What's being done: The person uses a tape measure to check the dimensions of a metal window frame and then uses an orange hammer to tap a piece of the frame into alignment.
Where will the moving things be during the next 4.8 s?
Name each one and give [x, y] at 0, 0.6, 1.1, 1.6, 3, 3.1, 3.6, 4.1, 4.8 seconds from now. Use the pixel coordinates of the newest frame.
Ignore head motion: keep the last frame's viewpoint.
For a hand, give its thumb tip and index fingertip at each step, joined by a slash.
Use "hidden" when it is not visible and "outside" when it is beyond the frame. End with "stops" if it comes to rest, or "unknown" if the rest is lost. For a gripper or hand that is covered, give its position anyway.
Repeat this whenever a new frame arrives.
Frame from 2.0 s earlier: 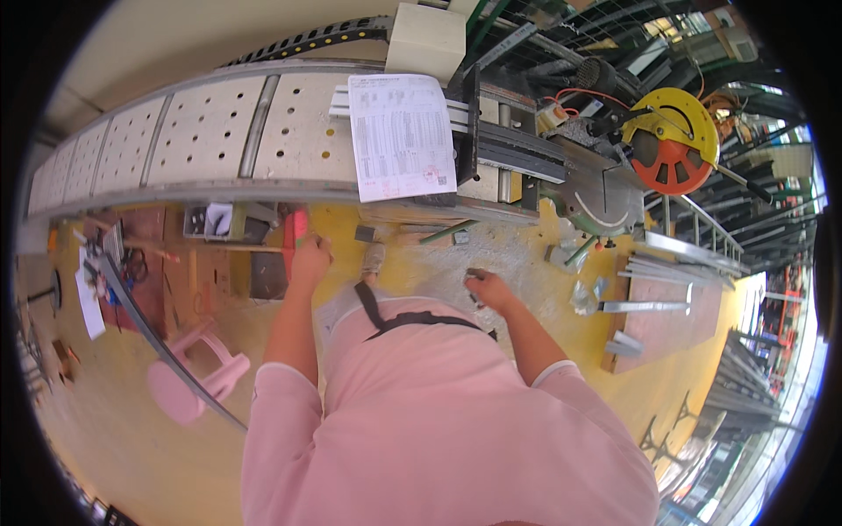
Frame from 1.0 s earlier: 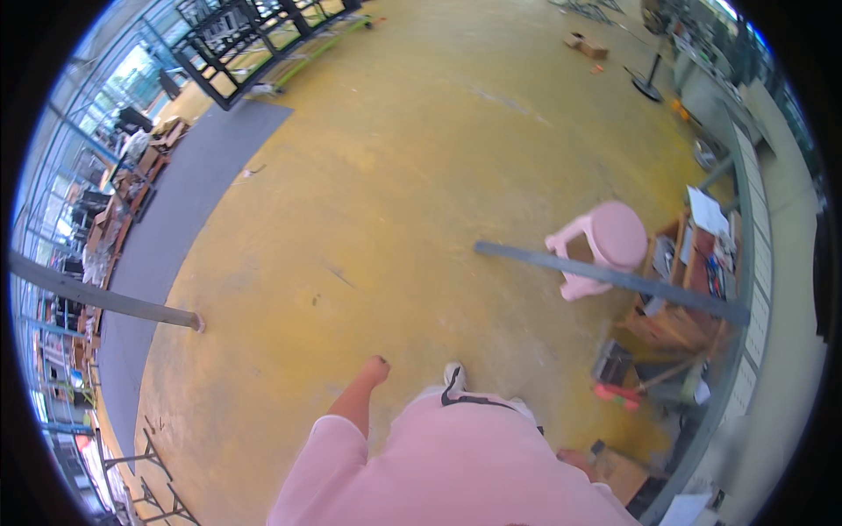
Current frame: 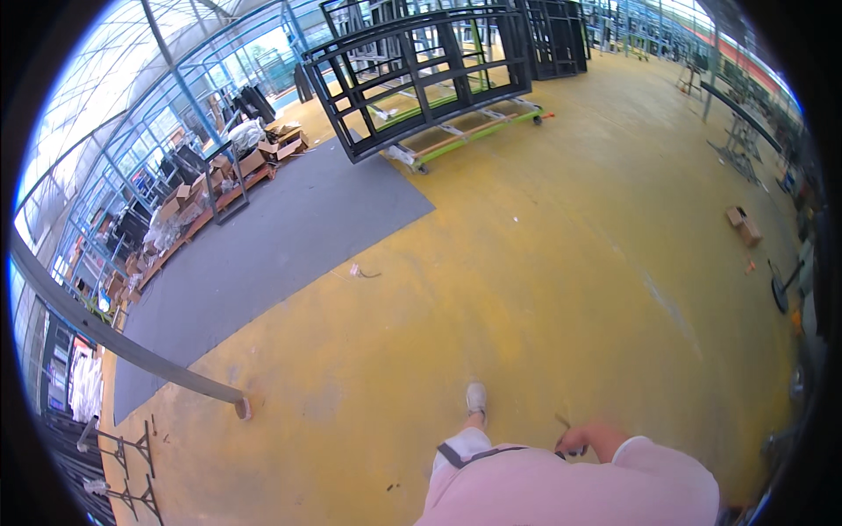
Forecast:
orange hammer: [547, 116] [547, 116] [547, 116] [547, 116] [547, 116] [547, 116] [551, 121] [548, 89] [518, 42]
left hand: [418, 505]/[416, 506] [417, 215]/[417, 222] [451, 248]/[446, 254] [493, 90]/[493, 93] [501, 65]/[495, 61] [499, 66]/[493, 60] [501, 69]/[496, 64] [503, 70]/[499, 66] [502, 59]/[498, 61]
right hand: [554, 457]/[557, 455] [549, 284]/[540, 280] [555, 189]/[553, 192] [554, 130]/[554, 131] [548, 118]/[550, 122] [542, 120]/[544, 124] [551, 126]/[552, 127] [550, 93]/[551, 95] [523, 44]/[523, 44]

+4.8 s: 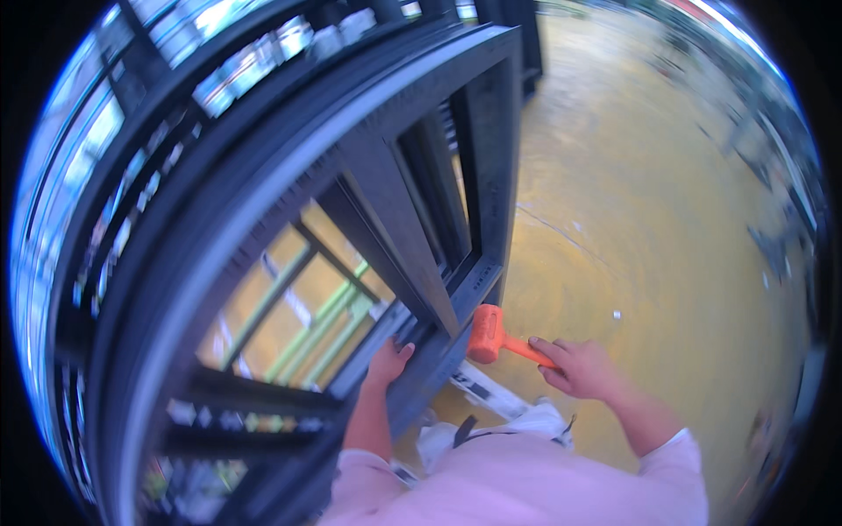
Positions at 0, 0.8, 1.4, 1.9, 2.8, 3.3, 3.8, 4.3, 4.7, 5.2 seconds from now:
orange hammer: [514, 346] [430, 239] [389, 226] [436, 203] [463, 389] [480, 477] outside outside outside outside
left hand: [412, 342]/[395, 327] [410, 215]/[405, 191] [405, 193]/[411, 184] [415, 196]/[413, 177] [366, 477]/[362, 469] outside outside outside stops
right hand: [543, 376]/[540, 352] [488, 327]/[433, 275] [399, 273]/[356, 231] [478, 274]/[395, 233] [488, 426]/[476, 398] [479, 481]/[478, 481] outside outside outside outside

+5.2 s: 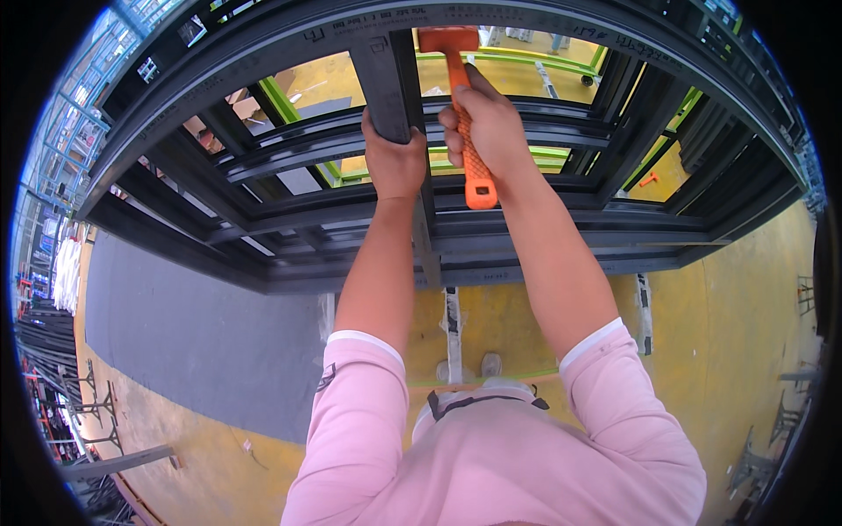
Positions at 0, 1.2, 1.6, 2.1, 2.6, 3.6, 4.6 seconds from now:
orange hammer: [460, 99] [458, 107] [455, 148] [568, 406] [618, 465] hidden hidden
left hand: [415, 130]/[369, 108] [414, 136]/[368, 112] [417, 135]/[374, 111] [407, 125]/[359, 118] [473, 374]/[469, 365] [688, 338]/[683, 330] [746, 296]/[741, 295]
right hand: [467, 91]/[455, 73] [454, 106]/[443, 84] [458, 166]/[454, 117] [561, 412]/[558, 409] [575, 492]/[570, 489] [695, 430]/[707, 420] [754, 303]/[744, 294]

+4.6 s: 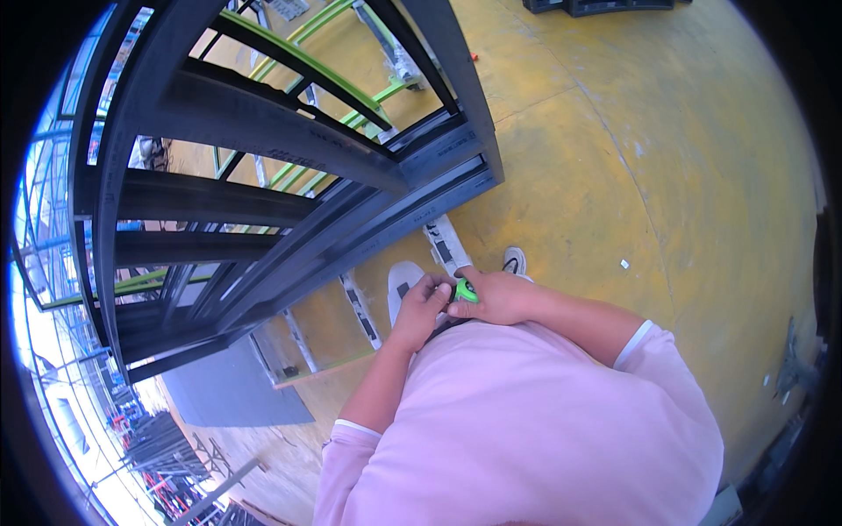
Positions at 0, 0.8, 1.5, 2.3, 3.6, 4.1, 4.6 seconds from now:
green tape measure: [464, 291] [428, 214] [261, 140] [107, 74] outside [483, 116] [433, 209]
left hand: [448, 289]/[449, 281] [237, 295]/[239, 286] [163, 314]/[167, 309] [123, 316]/[128, 313] [125, 328]/[129, 325] [201, 319]/[203, 312] [357, 249]/[360, 239]
right hand: [455, 312]/[464, 274] [519, 195]/[514, 184] [507, 36]/[502, 34] outside outside [468, 132]/[474, 122] [420, 221]/[432, 218]

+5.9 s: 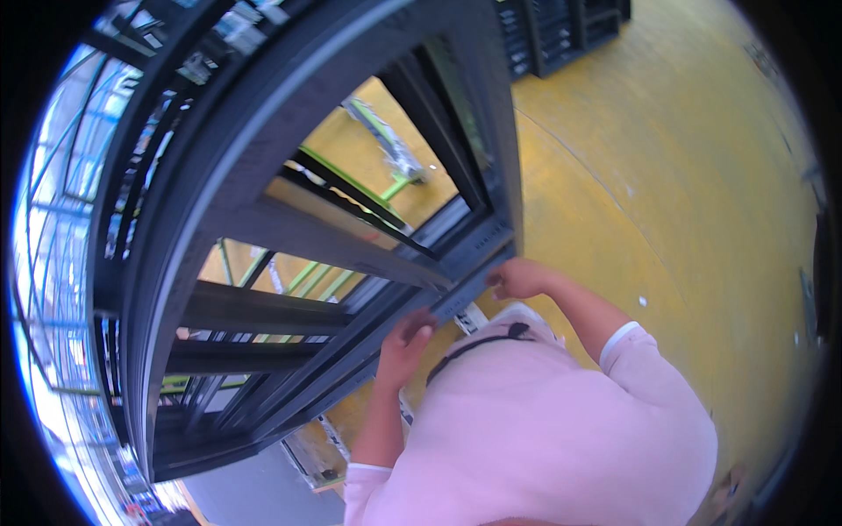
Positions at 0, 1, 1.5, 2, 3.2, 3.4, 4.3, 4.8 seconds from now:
dark metal window frame: [289, 316] [284, 320] [291, 308] [320, 292] [282, 298] [263, 306] [292, 298] [302, 284]
short dark metal profile piece: hidden hidden hidden hidden [560, 203] [531, 244] [596, 305] [640, 321]
left hand: [426, 330]/[424, 315] [307, 160]/[275, 111] [305, 172]/[291, 121] [270, 241]/[268, 146] [314, 194]/[247, 214] [308, 186]/[251, 212] [277, 173]/[229, 218] [303, 183]/[247, 223]
right hand: [499, 295]/[493, 283] [431, 70]/[366, 42] [437, 69]/[379, 52] [421, 103]/[372, 82] [586, 174]/[568, 138] [538, 222]/[533, 191] [583, 305]/[594, 269] [620, 316]/[638, 293]

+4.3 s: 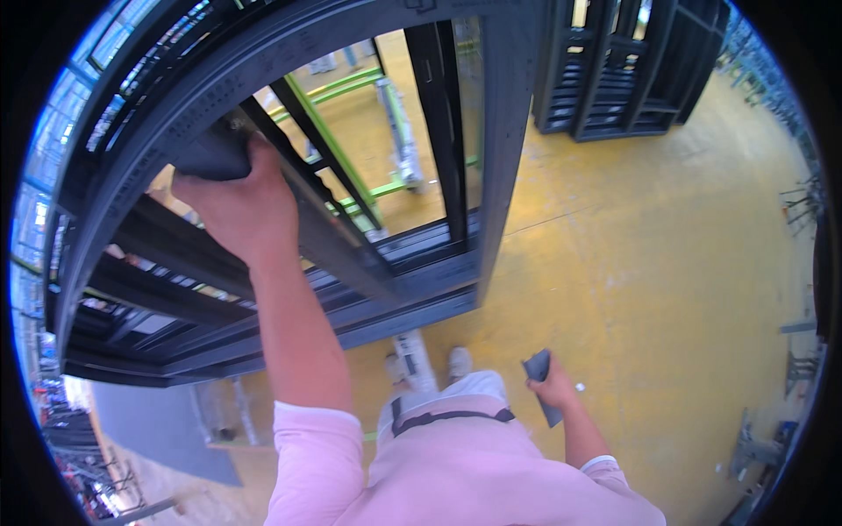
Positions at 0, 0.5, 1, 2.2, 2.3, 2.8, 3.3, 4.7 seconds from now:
dark metal window frame: [237, 270] [234, 241] [228, 237] [241, 243] [244, 232] [237, 191] stops
short dark metal profile piece: [543, 387] [579, 416] [555, 405] [586, 382] [588, 390] [591, 379] [598, 313] outside
left hand: [260, 133]/[191, 164] [287, 156]/[211, 176] [299, 150]/[222, 171] [500, 60]/[464, 26] [489, 53]/[465, 28] [428, 93]/[419, 85] [599, 273]/[608, 259] outside
right hand: [530, 383]/[554, 351] [562, 406]/[588, 388] [538, 392]/[560, 368] [574, 372]/[592, 336] [577, 379]/[598, 345] [584, 363]/[608, 336] [591, 304]/[613, 269] outside

